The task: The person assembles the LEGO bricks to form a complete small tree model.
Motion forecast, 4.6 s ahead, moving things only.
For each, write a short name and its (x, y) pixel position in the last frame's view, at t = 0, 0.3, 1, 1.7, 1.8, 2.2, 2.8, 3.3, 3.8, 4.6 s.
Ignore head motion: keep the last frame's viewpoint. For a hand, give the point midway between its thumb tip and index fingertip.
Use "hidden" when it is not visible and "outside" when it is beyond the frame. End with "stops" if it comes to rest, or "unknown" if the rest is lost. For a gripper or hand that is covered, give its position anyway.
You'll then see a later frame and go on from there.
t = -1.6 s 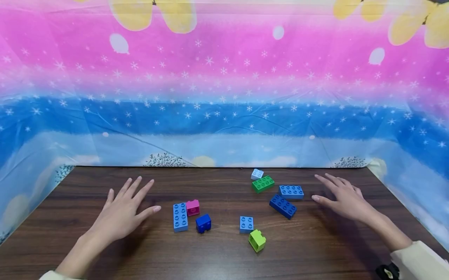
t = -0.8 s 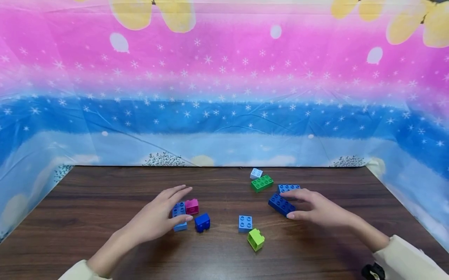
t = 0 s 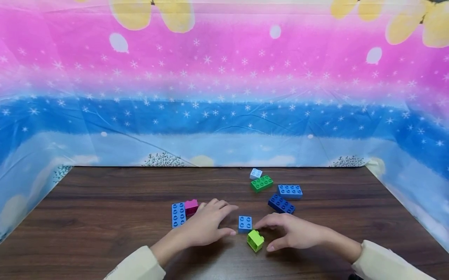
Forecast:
lime green square brick: (255, 240) (255, 240) (255, 241) (260, 234) (260, 231) (260, 223) (253, 219) (248, 218) stops
right hand: (254, 232) (252, 232) (251, 232) (254, 228) (255, 226) (253, 220) (246, 215) stops

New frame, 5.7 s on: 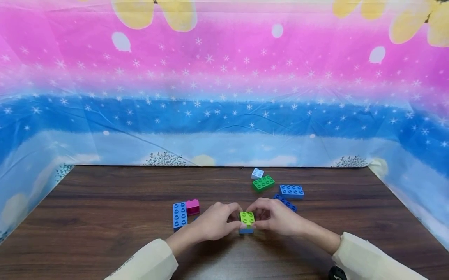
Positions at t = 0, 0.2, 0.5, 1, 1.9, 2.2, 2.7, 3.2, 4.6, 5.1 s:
dark blue square brick: (197, 219) (197, 219) (197, 219) (197, 219) (197, 219) (197, 219) (197, 219) (203, 220) (204, 218) (219, 210)
left hand: (240, 216) (240, 215) (239, 215) (239, 215) (239, 215) (239, 215) (229, 204) (205, 215) (203, 215) (214, 207)

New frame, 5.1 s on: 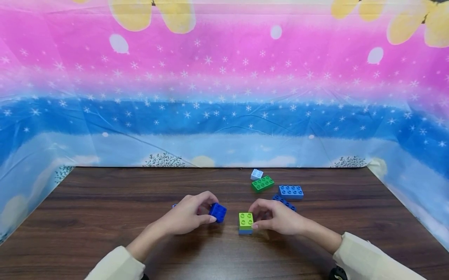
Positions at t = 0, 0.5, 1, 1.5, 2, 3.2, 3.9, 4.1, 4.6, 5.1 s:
dark blue square brick: (218, 212) (234, 210) (245, 212) stops
left hand: (214, 209) (228, 205) (238, 206) (239, 209) stops

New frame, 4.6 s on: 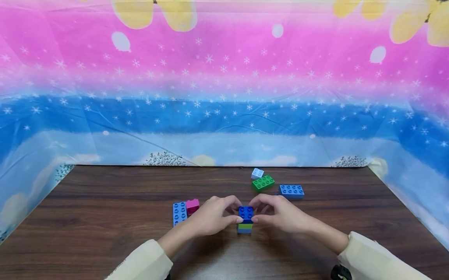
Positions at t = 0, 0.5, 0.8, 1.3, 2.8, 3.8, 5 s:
right hand: (245, 209) (245, 210) (245, 209) (245, 209) (245, 209) (246, 205) (270, 196)

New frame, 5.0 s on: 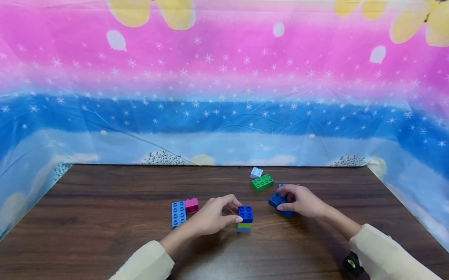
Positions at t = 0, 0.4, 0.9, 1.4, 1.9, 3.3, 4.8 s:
dark blue long brick: (280, 204) (280, 205) (280, 206) (276, 203) (269, 203) (259, 208) (261, 211)
right hand: (270, 196) (271, 200) (270, 201) (264, 198) (258, 199) (249, 205) (250, 209)

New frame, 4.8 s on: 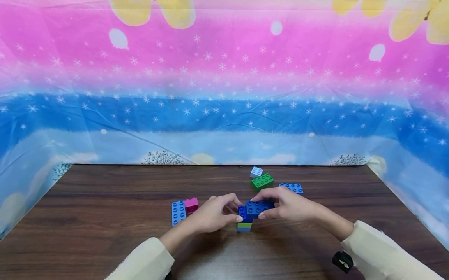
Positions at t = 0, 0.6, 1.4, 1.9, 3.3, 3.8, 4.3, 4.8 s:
light blue long brick: (178, 213) (178, 213) (178, 213) (179, 216) (179, 219) (179, 216) (196, 208) (219, 206)
left hand: (237, 209) (231, 204) (188, 209) (182, 215) (181, 216) (182, 212) (199, 205) (221, 203)

